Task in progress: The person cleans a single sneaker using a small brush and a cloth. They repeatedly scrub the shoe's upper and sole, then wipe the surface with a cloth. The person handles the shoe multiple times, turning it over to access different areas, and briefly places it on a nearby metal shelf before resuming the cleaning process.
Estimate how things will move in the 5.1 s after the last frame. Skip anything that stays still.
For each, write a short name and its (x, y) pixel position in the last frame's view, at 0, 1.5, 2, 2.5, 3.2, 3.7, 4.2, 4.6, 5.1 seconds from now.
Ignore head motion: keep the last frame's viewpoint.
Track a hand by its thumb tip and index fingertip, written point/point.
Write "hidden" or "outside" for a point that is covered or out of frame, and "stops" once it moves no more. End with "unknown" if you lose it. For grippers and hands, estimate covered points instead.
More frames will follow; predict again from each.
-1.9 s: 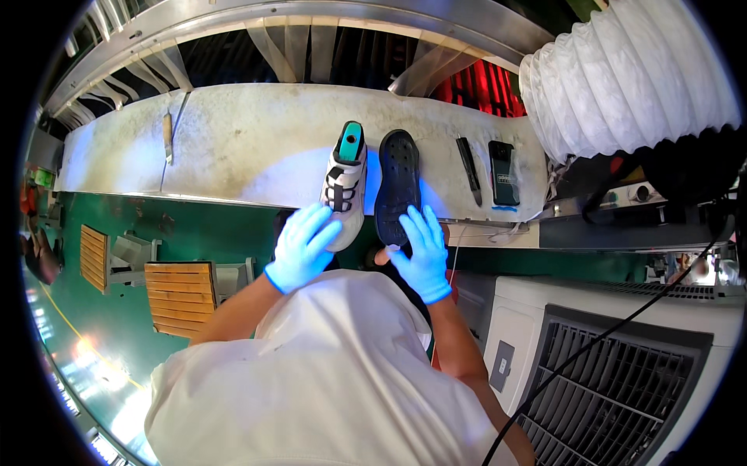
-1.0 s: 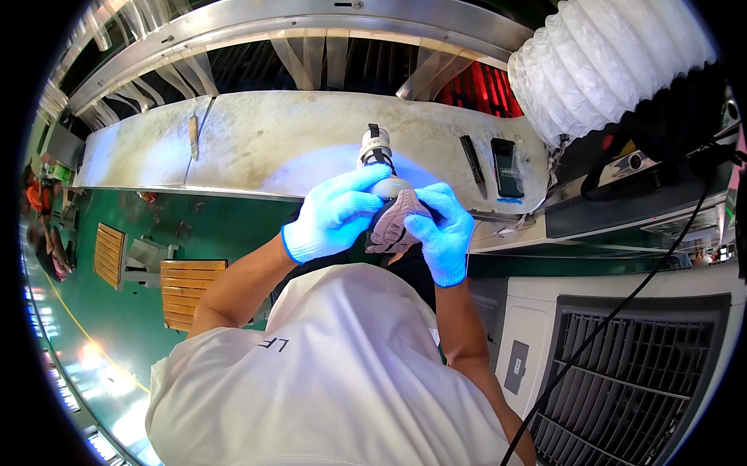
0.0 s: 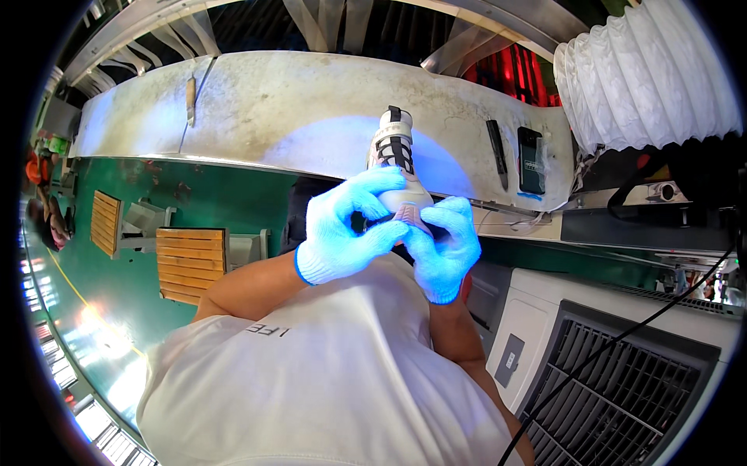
white sneaker upper on a teal last: (394, 163) (399, 151) (385, 149) (383, 151) (370, 133) (371, 131) (364, 131) (351, 124) (369, 141)
black shoe sole with pink tread: (406, 217) (382, 209) (356, 198) (361, 197) (348, 174) (353, 168) (346, 162) (322, 157) (349, 167)
left hand: (405, 228)/(379, 213) (374, 220)/(382, 179) (358, 211)/(359, 174) (352, 199)/(354, 156) (345, 183)/(345, 144) (342, 168)/(341, 126) (327, 168)/(333, 128) (339, 154)/(320, 125) (339, 178)/(355, 126)
right hand: (399, 224)/(422, 214) (352, 207)/(401, 165) (324, 202)/(373, 161) (332, 199)/(381, 162) (332, 186)/(368, 143) (329, 191)/(375, 153) (332, 178)/(377, 140) (314, 168)/(350, 128) (342, 189)/(387, 148)

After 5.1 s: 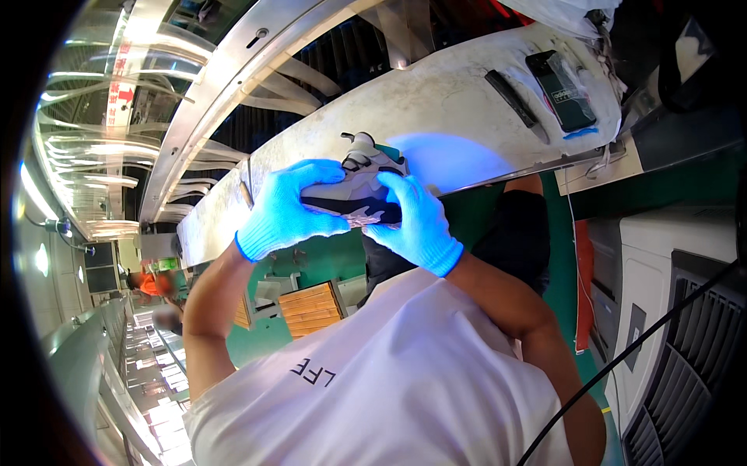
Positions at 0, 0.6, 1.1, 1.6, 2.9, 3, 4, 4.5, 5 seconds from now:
white sneaker upper on a teal last: (362, 177) (357, 170) (353, 165) (350, 168) (351, 226) (346, 227) (378, 206) (380, 206) (390, 213)
black shoe sole with pink tread: (356, 210) (351, 202) (355, 195) (354, 202) (348, 275) (342, 276) (389, 275) (394, 271) (388, 249)
left hand: (344, 226)/(339, 174) (332, 226)/(333, 176) (360, 212)/(339, 172) (367, 185)/(350, 167) (381, 293)/(360, 266) (372, 297)/(352, 272) (408, 289)/(387, 258) (417, 292)/(395, 260) (405, 268)/(388, 240)
right hand: (369, 226)/(385, 172) (364, 215)/(378, 171) (349, 214)/(363, 166) (363, 215)/(370, 164) (326, 292)/(331, 242) (323, 297)/(330, 245) (379, 291)/(373, 255) (389, 284)/(382, 258) (383, 282)/(377, 228)

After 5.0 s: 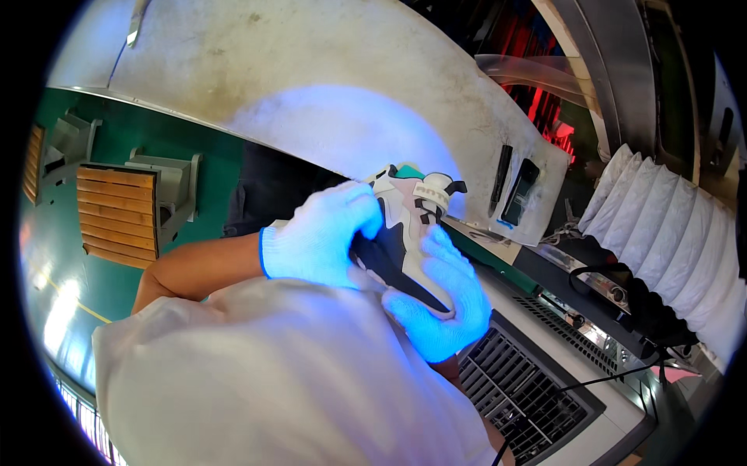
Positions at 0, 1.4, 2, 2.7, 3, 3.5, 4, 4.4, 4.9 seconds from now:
white sneaker upper on a teal last: (406, 221) (412, 159) (427, 157) (409, 150) (394, 101) (487, 182) (485, 201) (486, 186) (497, 194)
black shoe sole with pink tread: (383, 259) (395, 191) (404, 195) (387, 179) (428, 141) (505, 200) (504, 216) (505, 199) (514, 210)
left hand: (369, 272)/(369, 237) (361, 189)/(375, 159) (382, 205)/(401, 165) (357, 112)/(371, 83) (391, 138)/(441, 101) (460, 214)/(490, 156) (458, 228)/(490, 177) (462, 222)/(483, 153) (481, 219)/(489, 174)
right hand: (379, 301)/(424, 257) (400, 216)/(437, 184) (399, 213)/(435, 186) (412, 216)/(454, 182) (487, 125)/(450, 106) (505, 216)/(534, 150) (490, 273)/(531, 166) (510, 244)/(515, 156) (530, 200)/(518, 153)

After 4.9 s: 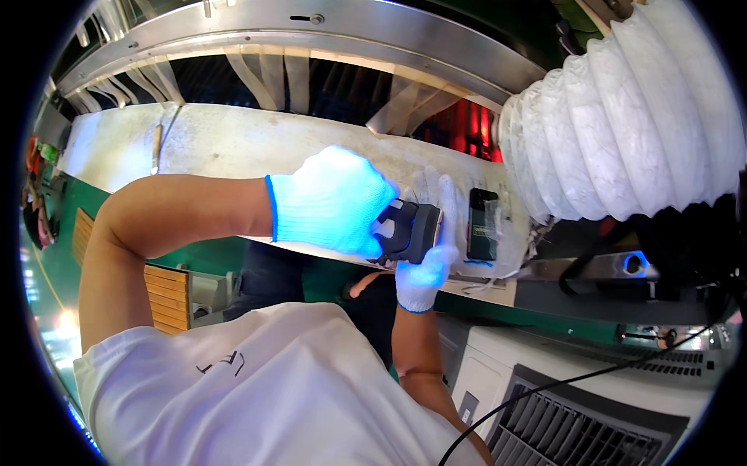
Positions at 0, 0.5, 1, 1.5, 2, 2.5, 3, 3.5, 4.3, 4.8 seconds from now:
white sneaker upper on a teal last: (394, 224) (411, 238) (386, 279) (361, 258) (341, 244) (311, 225) (327, 228) (329, 217) (302, 218) (300, 220)
black shoe sole with pink tread: (425, 233) (431, 236) (409, 278) (394, 282) (357, 293) (309, 258) (319, 256) (315, 256) (296, 256) (303, 254)
black-handled scraper knife: (442, 217) (442, 217) (442, 217) (442, 217) (442, 217) (442, 217) (418, 208) (369, 227) (364, 236) (363, 231)
left hand: (371, 247)/(369, 208) (391, 249)/(383, 222) (373, 303)/(386, 263) (355, 329)/(379, 290) (320, 284)/(335, 184) (278, 280)/(293, 195) (297, 284)/(315, 185) (311, 284)/(335, 188) (291, 281)/(298, 190) (287, 263)/(294, 196)
right hand: (433, 215)/(425, 183) (441, 242)/(451, 204) (418, 283)/(428, 245) (414, 298)/(412, 266) (348, 318)/(402, 259) (405, 210)/(427, 191) (406, 201)/(416, 201) (435, 175)/(396, 182) (393, 196)/(354, 212) (388, 190)/(354, 219)

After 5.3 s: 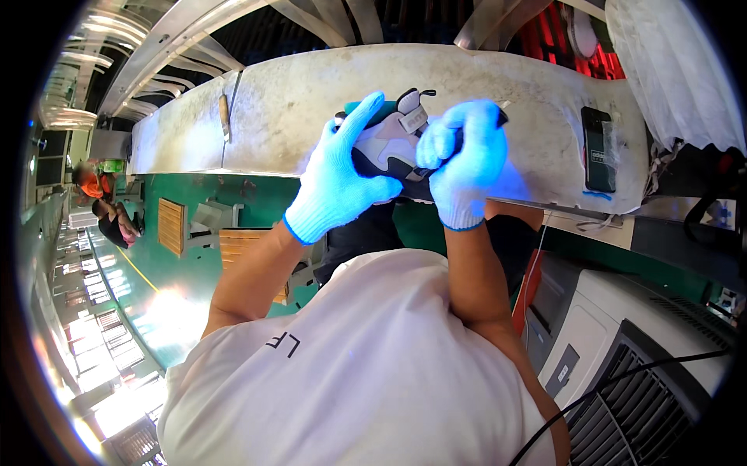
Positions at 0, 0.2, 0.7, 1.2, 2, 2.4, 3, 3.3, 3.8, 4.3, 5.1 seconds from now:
white sneaker upper on a teal last: (394, 142) (398, 147) (408, 134) (388, 120) (391, 118) (406, 110) (421, 124) (422, 125) (423, 132) stops
black shoe sole with pink tread: (409, 179) (410, 182) (419, 167) (437, 157) (440, 163) (438, 157) (423, 161) (432, 159) stops
black-handled scraper knife: (458, 144) (455, 163) (473, 77) (530, 189) (471, 133) (478, 107) (493, 153) (491, 154) (483, 135) (484, 139) (457, 123)
left hand: (390, 186)/(379, 100) (396, 185)/(383, 102) (395, 166)/(380, 105) (436, 175)/(452, 107) (439, 178)/(454, 142) (435, 184)/(475, 135) (389, 186)/(390, 101) (422, 177)/(431, 90) (420, 184)/(437, 97) (425, 178)/(438, 91) (432, 178)/(449, 97)
right hand: (479, 100)/(451, 127) (521, 111)/(491, 132) (443, 71)/(454, 87) (543, 144)/(533, 167) (430, 104)/(435, 117) (450, 80)/(458, 91) (460, 108)/(468, 123) (460, 108)/(469, 125) (541, 76)/(511, 88) (558, 95)/(517, 107) (517, 66)/(483, 80)

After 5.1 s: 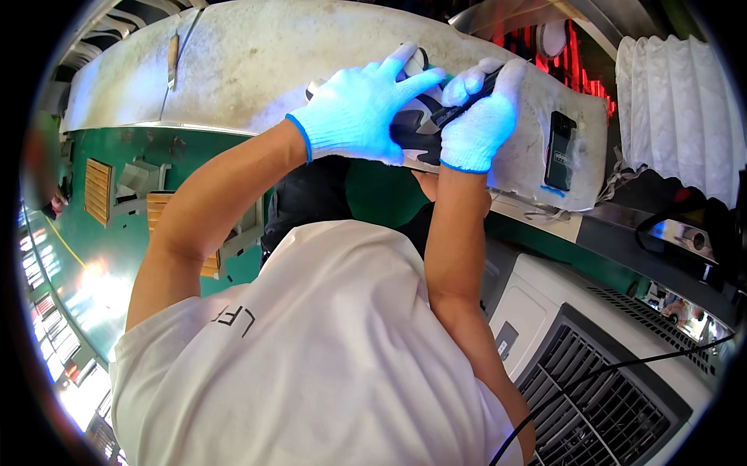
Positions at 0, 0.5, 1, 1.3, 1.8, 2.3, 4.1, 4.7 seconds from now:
white sneaker upper on a teal last: (399, 103) (403, 105) (410, 111) (408, 113) (409, 117) (409, 120) (412, 123) (411, 113)
black shoe sole with pink tread: (409, 137) (410, 141) (419, 145) (419, 149) (412, 158) (409, 156) (419, 159) (411, 145)
black-handled scraper knife: (462, 103) (467, 107) (480, 111) (491, 130) (468, 169) (468, 162) (476, 159) (471, 144)
left hand: (403, 150)/(442, 72) (397, 155)/(443, 82) (407, 160)/(446, 97) (407, 165)/(448, 103) (399, 175)/(445, 116) (402, 164)/(443, 102) (407, 151)/(396, 88) (397, 157)/(402, 74)
right hand: (522, 63)/(484, 66) (526, 75)/(486, 71) (537, 81)/(500, 83) (558, 108)/(516, 105) (423, 171)/(461, 124) (420, 162)/(451, 133) (554, 145)/(522, 149) (537, 112)/(508, 122)

